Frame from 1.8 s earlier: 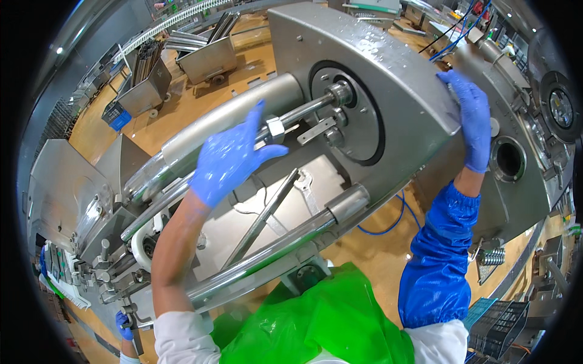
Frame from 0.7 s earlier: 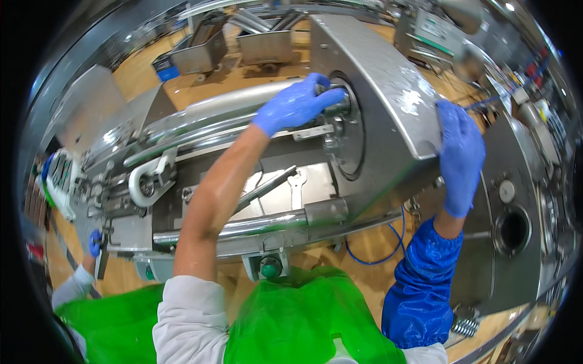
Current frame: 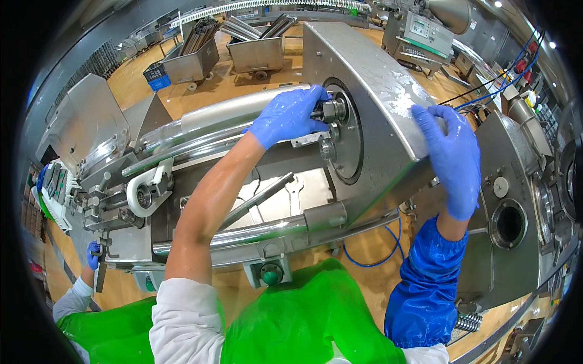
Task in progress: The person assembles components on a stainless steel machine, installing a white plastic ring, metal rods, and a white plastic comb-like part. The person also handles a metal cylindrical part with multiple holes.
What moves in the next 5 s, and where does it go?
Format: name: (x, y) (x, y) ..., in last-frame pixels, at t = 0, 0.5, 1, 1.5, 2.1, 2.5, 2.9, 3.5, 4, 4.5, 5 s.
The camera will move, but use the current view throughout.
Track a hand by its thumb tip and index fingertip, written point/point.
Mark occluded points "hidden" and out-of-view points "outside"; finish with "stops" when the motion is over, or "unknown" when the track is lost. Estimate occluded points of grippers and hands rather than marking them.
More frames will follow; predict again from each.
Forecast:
steel hex nut: (330, 111) (339, 109) (334, 108) (342, 107) (336, 108) stops
steel hex nut: (184, 203) (184, 203) (184, 203) (184, 203) (184, 203) (184, 203) (184, 203) (184, 203) (184, 203) (174, 212) (159, 226)
steel rod with flanged end: (253, 201) (253, 201) (253, 201) (253, 201) (253, 201) (253, 201) (246, 207) (257, 188) (196, 287) (200, 318) (189, 294)
left hand: (329, 125)/(322, 96) (344, 125)/(337, 93) (337, 107)/(320, 99) (345, 116)/(327, 123) (338, 120)/(335, 113) (297, 202)/(279, 194) (199, 291)/(211, 298) (164, 295)/(169, 295) (202, 278)/(206, 277) (199, 319)/(213, 322) (191, 299)/(203, 302)
right hand: (418, 113)/(435, 110) (528, 122)/(526, 117) (429, 101)/(430, 99) (434, 101)/(434, 100) (441, 103)/(435, 99) (448, 159)/(454, 138) (239, 209)/(230, 198) (284, 181)/(281, 180) (203, 272)/(199, 265) (202, 201)/(196, 192) (163, 214)/(157, 215)

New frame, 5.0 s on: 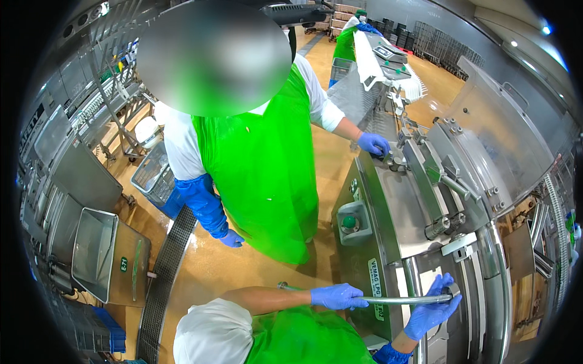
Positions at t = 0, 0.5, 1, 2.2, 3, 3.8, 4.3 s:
steel hex nut: (453, 290) (377, 288) hidden hidden outside stops
steel rod with flanged end: (369, 299) (395, 291) (463, 346) (469, 328) stops
left hand: (366, 304)/(353, 306) (380, 302)/(387, 289) (382, 270)/(395, 280) outside outside outside outside
right hand: (460, 293)/(455, 278) (453, 285)/(441, 277) unknown

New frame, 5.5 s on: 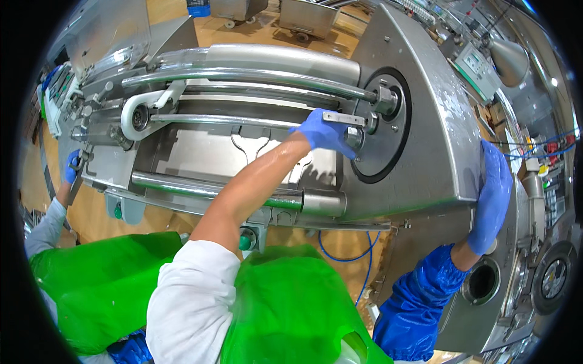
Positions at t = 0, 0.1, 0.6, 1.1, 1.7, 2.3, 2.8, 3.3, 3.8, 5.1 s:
small double-ended wrench: (299, 170) (299, 170) (299, 170) (299, 170) (297, 247) (412, 176) (418, 122) (491, 110) (340, 188) (414, 157)
large double-ended wrench: (251, 151) (251, 151) (251, 151) (251, 151) (251, 151) (251, 151) (251, 151) (251, 151) (251, 151) (253, 172)
left hand: (349, 152)/(354, 127) (353, 147)/(358, 126) (351, 136)/(358, 131) (273, 226)/(270, 221) (288, 263)/(290, 262) (272, 230)/(273, 211) (264, 221)/(256, 197) (287, 233)/(283, 200) (351, 211)/(360, 218) (267, 221)/(272, 195)
right hand: (487, 166)/(487, 142) (490, 167)/(490, 145) (498, 161)/(494, 143) (293, 226)/(303, 214) (291, 271)/(300, 257) (506, 195)/(503, 199) (439, 137)/(447, 145) unknown

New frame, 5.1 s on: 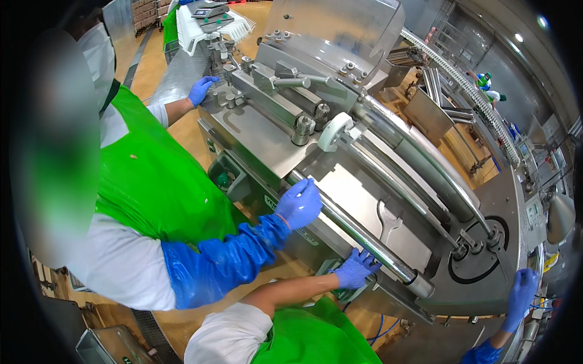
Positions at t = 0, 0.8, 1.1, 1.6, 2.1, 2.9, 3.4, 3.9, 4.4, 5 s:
large double-ended wrench: (383, 238) (379, 260) (382, 278) (454, 328) (470, 336) (480, 299) (527, 312) (506, 313) (504, 292) (534, 285)
left hand: (364, 278)/(380, 261) (354, 298)/(371, 290) (356, 319)/(372, 316) (425, 342)/(434, 328) (433, 347)/(454, 318) (445, 301)/(442, 283) (464, 295)/(483, 270) (475, 313)/(463, 320) (493, 258)/(497, 270) (501, 325)/(514, 310)
right hand: (522, 274)/(522, 275) (379, 304)/(378, 286) (375, 319)/(373, 304) (451, 334)/(444, 318) (493, 338)/(486, 341) (511, 326)/(492, 333) unknown

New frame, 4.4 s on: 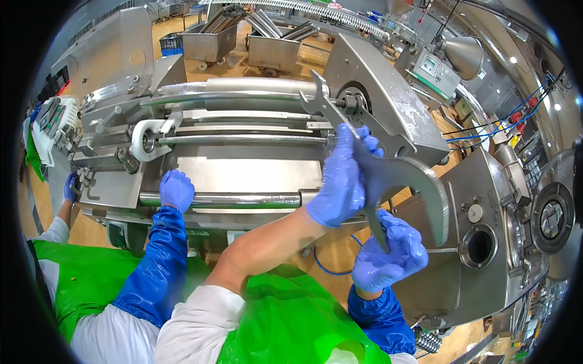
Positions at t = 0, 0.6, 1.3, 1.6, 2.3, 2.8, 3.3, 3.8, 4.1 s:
small double-ended wrench: (380, 134) (380, 132) (380, 131) (375, 128) (377, 133) (382, 132) (387, 132) (385, 134) (395, 135)
large double-ended wrench: (360, 150) (439, 113) (387, 106) (381, 76) (422, 26) (410, 107) (397, 96) (384, 90) (381, 63)
left hand: (340, 123)/(363, 131) (433, 182)/(434, 156) (425, 186)/(438, 145) (418, 179)/(430, 153) (415, 178)/(426, 162) (419, 174)/(429, 160) (421, 182)/(431, 153) (421, 183)/(429, 160) (435, 174)/(443, 150)
right hand: (394, 279)/(403, 242) (561, 162)/(537, 182) (473, 165)/(436, 165) (428, 69)/(430, 73) (485, 7)/(485, 8) (520, 175)/(483, 174) (509, 141)/(473, 150) (479, 99)/(459, 112) (443, 12)/(437, 29)

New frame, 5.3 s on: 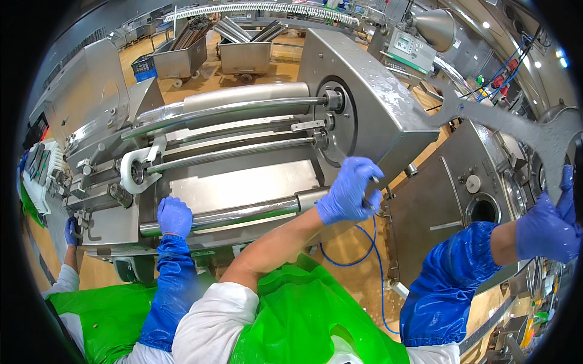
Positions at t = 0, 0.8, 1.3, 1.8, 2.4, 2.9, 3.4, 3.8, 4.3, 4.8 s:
small double-ended wrench: (367, 188) (334, 162) (342, 161) (344, 163) (349, 157) (350, 155) (354, 172) (335, 175) (232, 185) (225, 188)
large double-ended wrench: hidden (500, 160) (472, 181) (351, 149) (348, 135) (344, 131) (379, 172) (438, 196) (308, 211) (266, 200)
left hand: (375, 191)/(382, 175) (381, 167)/(365, 141) (379, 196)/(369, 172) (374, 192)/(369, 175) (381, 189)/(373, 180) (369, 169)/(370, 173) (370, 187)/(366, 165) (373, 199)/(372, 181) (252, 176)/(247, 166) (230, 185)/(227, 180)

